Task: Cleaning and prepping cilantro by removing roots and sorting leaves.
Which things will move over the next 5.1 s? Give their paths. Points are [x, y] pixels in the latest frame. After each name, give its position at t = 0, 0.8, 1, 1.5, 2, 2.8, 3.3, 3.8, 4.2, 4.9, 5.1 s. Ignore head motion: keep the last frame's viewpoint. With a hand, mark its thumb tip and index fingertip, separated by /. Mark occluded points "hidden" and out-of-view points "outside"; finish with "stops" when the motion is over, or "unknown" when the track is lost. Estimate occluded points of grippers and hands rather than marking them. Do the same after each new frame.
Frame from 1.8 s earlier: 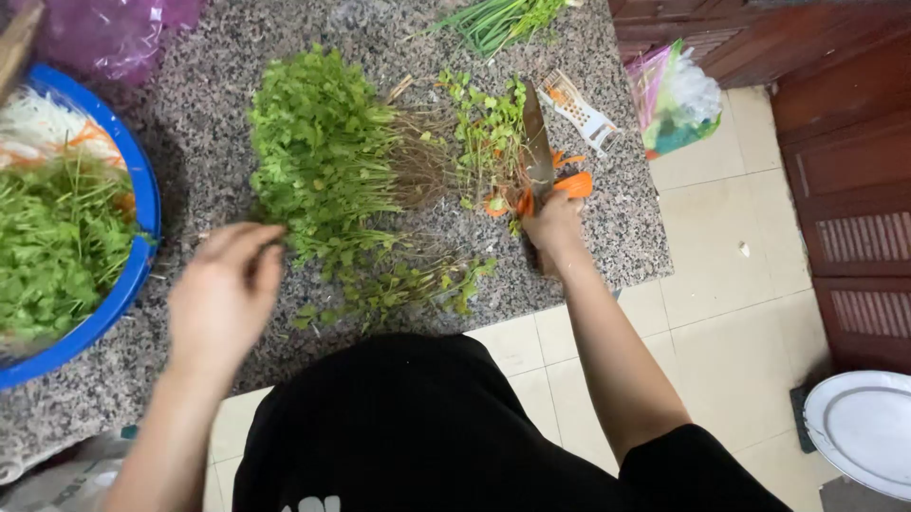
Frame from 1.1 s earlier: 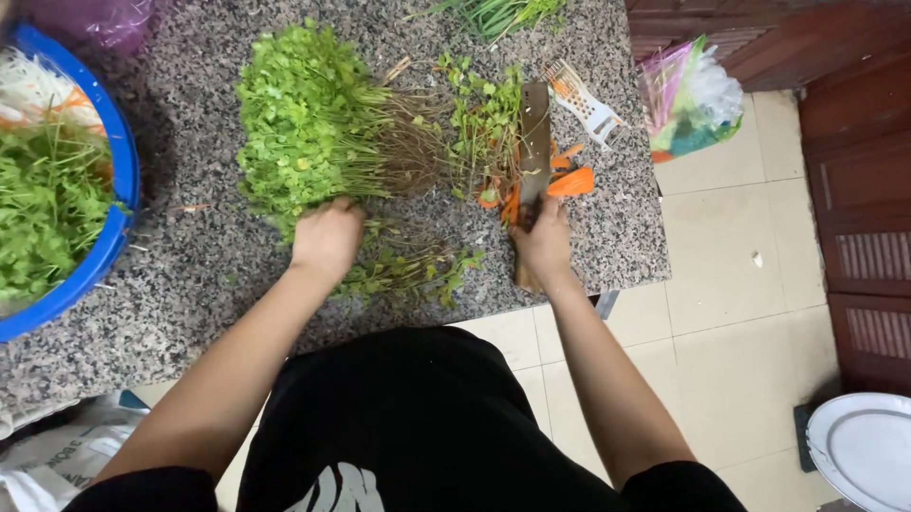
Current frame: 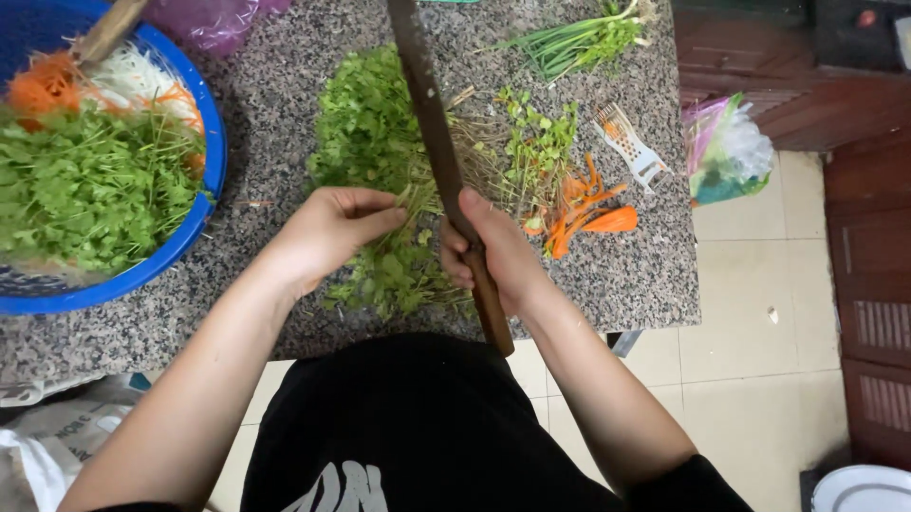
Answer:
large knife with wooden handle: [446, 171] [440, 182] [436, 189] [429, 195] [430, 193] [465, 169] [467, 169] [431, 196] [436, 196] [477, 175] [446, 192]
handful of cilantro: [396, 253] [390, 254] [389, 251] [390, 265] [378, 267] [389, 232] [401, 233] [396, 222] [390, 214] [380, 206] [393, 217]
left hand: [400, 218]/[402, 212] [402, 207]/[405, 208] [394, 193]/[404, 193] [403, 207]/[404, 214] [407, 213]/[413, 237] [392, 258]/[382, 219] [392, 247]/[398, 232] [400, 222]/[411, 228] [393, 219]/[407, 223] [382, 221]/[396, 229] [396, 234]/[407, 234]
right hand: [472, 193]/[449, 216] [463, 189]/[455, 240] [462, 198]/[452, 240] [453, 198]/[452, 259] [462, 194]/[415, 244] [496, 169]/[484, 230] [504, 172]/[496, 242] [457, 226]/[421, 210] [473, 224]/[428, 208] [502, 203]/[467, 200] [481, 223]/[453, 239]

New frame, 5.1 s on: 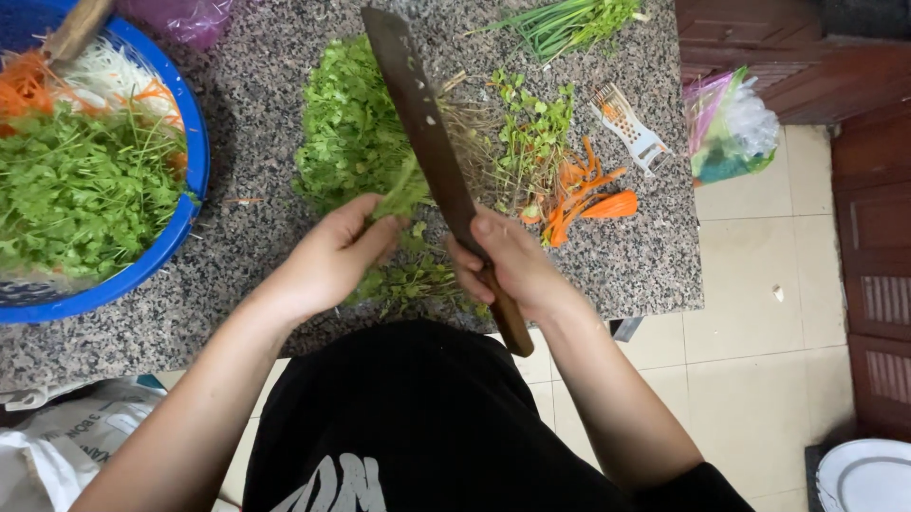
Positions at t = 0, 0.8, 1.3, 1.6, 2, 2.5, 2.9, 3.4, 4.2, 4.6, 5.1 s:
large knife with wooden handle: [447, 182] [463, 214] [567, 197] [537, 198] [525, 193] [491, 185] [366, 206] [377, 192] [424, 181] [408, 175] [577, 150]
handful of cilantro: [393, 208] [436, 213] [426, 255] [386, 255] [342, 224] [317, 210] [312, 202] [285, 197] [290, 193] [287, 195] [251, 184]
left hand: [396, 226]/[407, 225] [431, 220]/[428, 228] [437, 234]/[455, 249] [384, 267]/[397, 221] [339, 197]/[372, 197] [301, 165]/[338, 168] [286, 162]/[316, 139] [254, 160]/[280, 142] [277, 158]/[294, 143] [283, 163]/[296, 149] [227, 145]/[245, 126]
right hand: [483, 214]/[455, 230] [458, 214]/[454, 236] [595, 175]/[561, 207] [525, 215]/[498, 197] [510, 216]/[487, 192] [485, 207]/[455, 187] [401, 210]/[358, 183] [414, 187]/[396, 271] [472, 184]/[444, 260] [452, 177]/[431, 256] [609, 157]/[563, 232]

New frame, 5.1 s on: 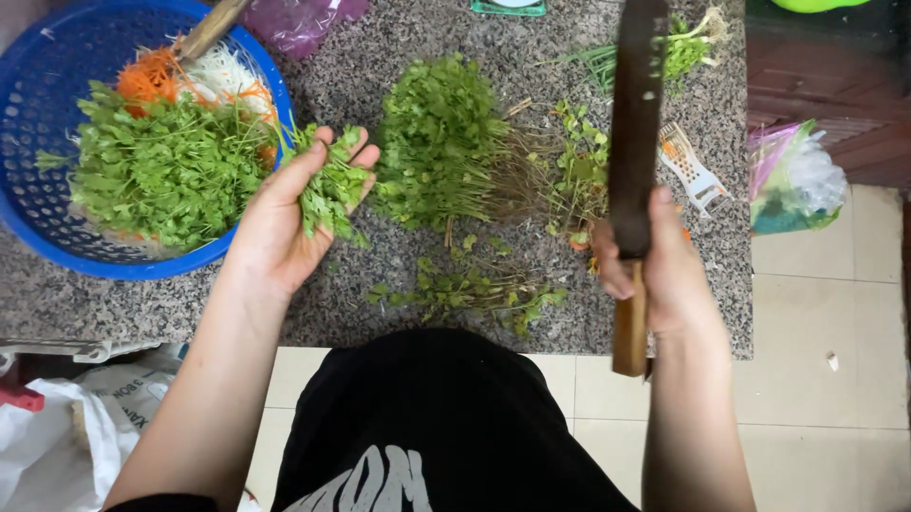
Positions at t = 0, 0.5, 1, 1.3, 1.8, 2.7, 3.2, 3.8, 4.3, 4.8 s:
large knife with wooden handle: [632, 176] [494, 194] [501, 178] [584, 198] [608, 200] [597, 209] [597, 211] [594, 212] stops
handful of cilantro: [329, 182] [366, 182] [211, 111] [180, 148] hidden hidden hidden hidden hidden hidden
left hand: [316, 145]/[332, 131] [356, 152]/[370, 138] [219, 116]/[233, 110] [209, 171]/[140, 83] [453, 221]/[458, 218] [441, 215]/[460, 187] [438, 208]/[456, 192] [427, 210]/[453, 178] [437, 205]/[446, 192] [428, 199]/[437, 187]
right hand: [664, 186]/[611, 254] [533, 211]/[500, 249] [532, 196]/[481, 202] [611, 199]/[552, 191] [643, 196]/[578, 192] [629, 201]/[568, 195] [630, 201]/[567, 197] [624, 202]/[564, 200] stops

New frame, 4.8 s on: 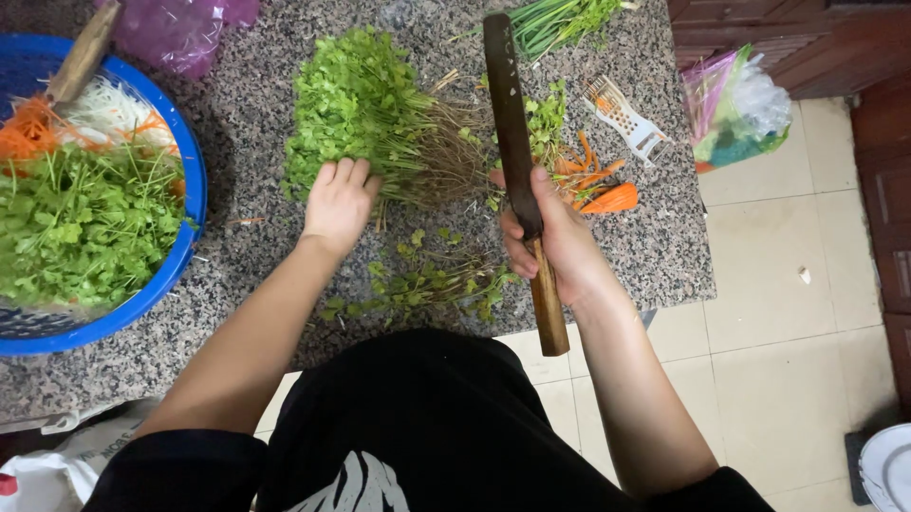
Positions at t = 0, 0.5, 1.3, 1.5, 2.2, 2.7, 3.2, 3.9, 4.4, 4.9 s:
large knife with wooden handle: [520, 183] [507, 201] [497, 228] [475, 203] [459, 188] [447, 188] [465, 194] [551, 198] [541, 206] [431, 206]
small bunch of cilantro: [356, 176] [371, 176] [358, 173] [342, 190] [310, 227] [262, 260] [262, 260] [262, 260] [262, 260] [312, 274]
cilantro sprig: hidden hidden hidden hidden hidden [399, 263] [410, 246] [132, 166] [94, 199] hidden
left hand: [364, 192]/[372, 179] [371, 178]/[374, 167] [341, 144]/[350, 134] [342, 174]/[353, 156] [325, 219]/[327, 206] [385, 209]/[420, 222] [443, 236]/[447, 237] [165, 184]/[165, 171] [313, 226]/[314, 223] [351, 217]/[373, 217]
right hand: [544, 169]/[491, 174] [518, 182]/[485, 191] [471, 222]/[472, 214] [490, 199]/[483, 233] [485, 182]/[480, 242] [480, 178]/[423, 191] [485, 202]/[462, 218] [573, 169]/[549, 199] [558, 169]/[533, 192] [463, 200]/[418, 212]

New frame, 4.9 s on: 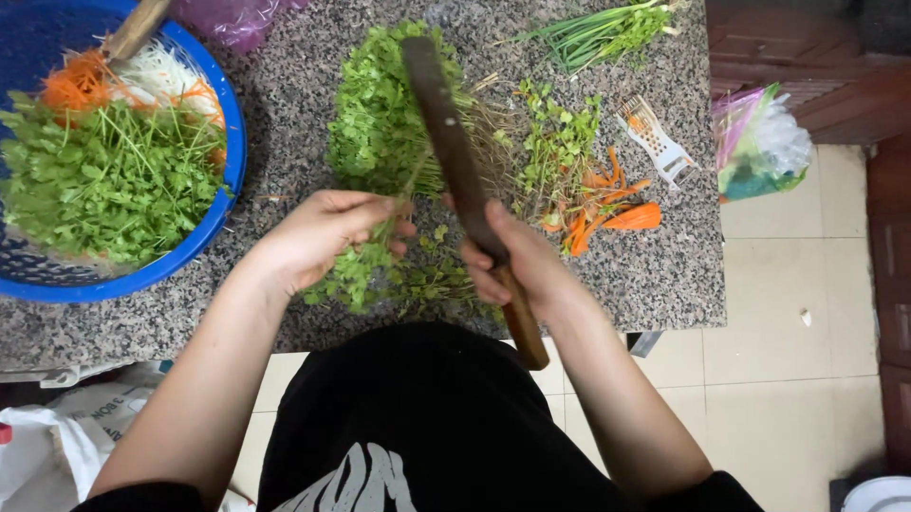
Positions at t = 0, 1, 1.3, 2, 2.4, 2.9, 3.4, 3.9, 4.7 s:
large knife with wooden handle: [470, 203] [447, 199] [464, 186] [473, 173] [476, 173] [468, 187] [476, 198] [493, 208] [587, 195]
small bunch of cilantro: [367, 249] [379, 257] [388, 255] [381, 253] [319, 238] stops
cilantro sprig: hidden hidden hidden hidden [419, 239] [417, 244] [431, 233] [455, 237] [316, 217]
left hand: [390, 205]/[409, 209] [402, 198]/[422, 201] [405, 206]/[421, 213] [394, 204]/[409, 208] [419, 233]/[434, 226] [425, 227]/[425, 222] [439, 219]/[439, 221] [475, 218]/[471, 228] [300, 154]/[344, 141]
right hand: [503, 201]/[455, 208] [482, 195]/[440, 242] [498, 181]/[474, 235] [504, 185]/[494, 239] [509, 183]/[492, 228] [505, 183]/[488, 251] [498, 211]/[458, 190] [510, 202]/[490, 227] [613, 160]/[580, 187]

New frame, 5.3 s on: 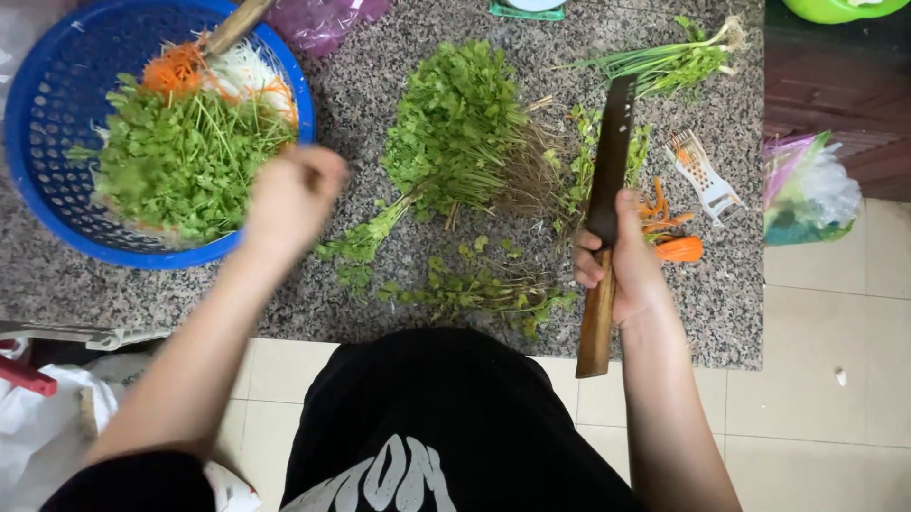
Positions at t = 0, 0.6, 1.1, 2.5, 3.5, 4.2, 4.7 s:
large knife with wooden handle: [604, 223] [539, 232] [481, 213] [476, 218] [616, 214] [519, 234] [483, 229]
small bunch of cilantro: [364, 239] [364, 239] [364, 239] [364, 239] [364, 239] [394, 256] [413, 258]
left hand: [325, 168]/[319, 184] [382, 212]/[379, 208] [432, 228]/[435, 221] [430, 233]/[438, 225] [351, 208]/[361, 204] [385, 245]/[379, 235] [400, 249]/[405, 240]
right hand: [631, 189]/[596, 213] [557, 214]/[519, 219] [510, 206]/[468, 228] [507, 216]/[473, 249] [636, 186]/[607, 207] [538, 219]/[494, 228] [504, 217]/[502, 278]

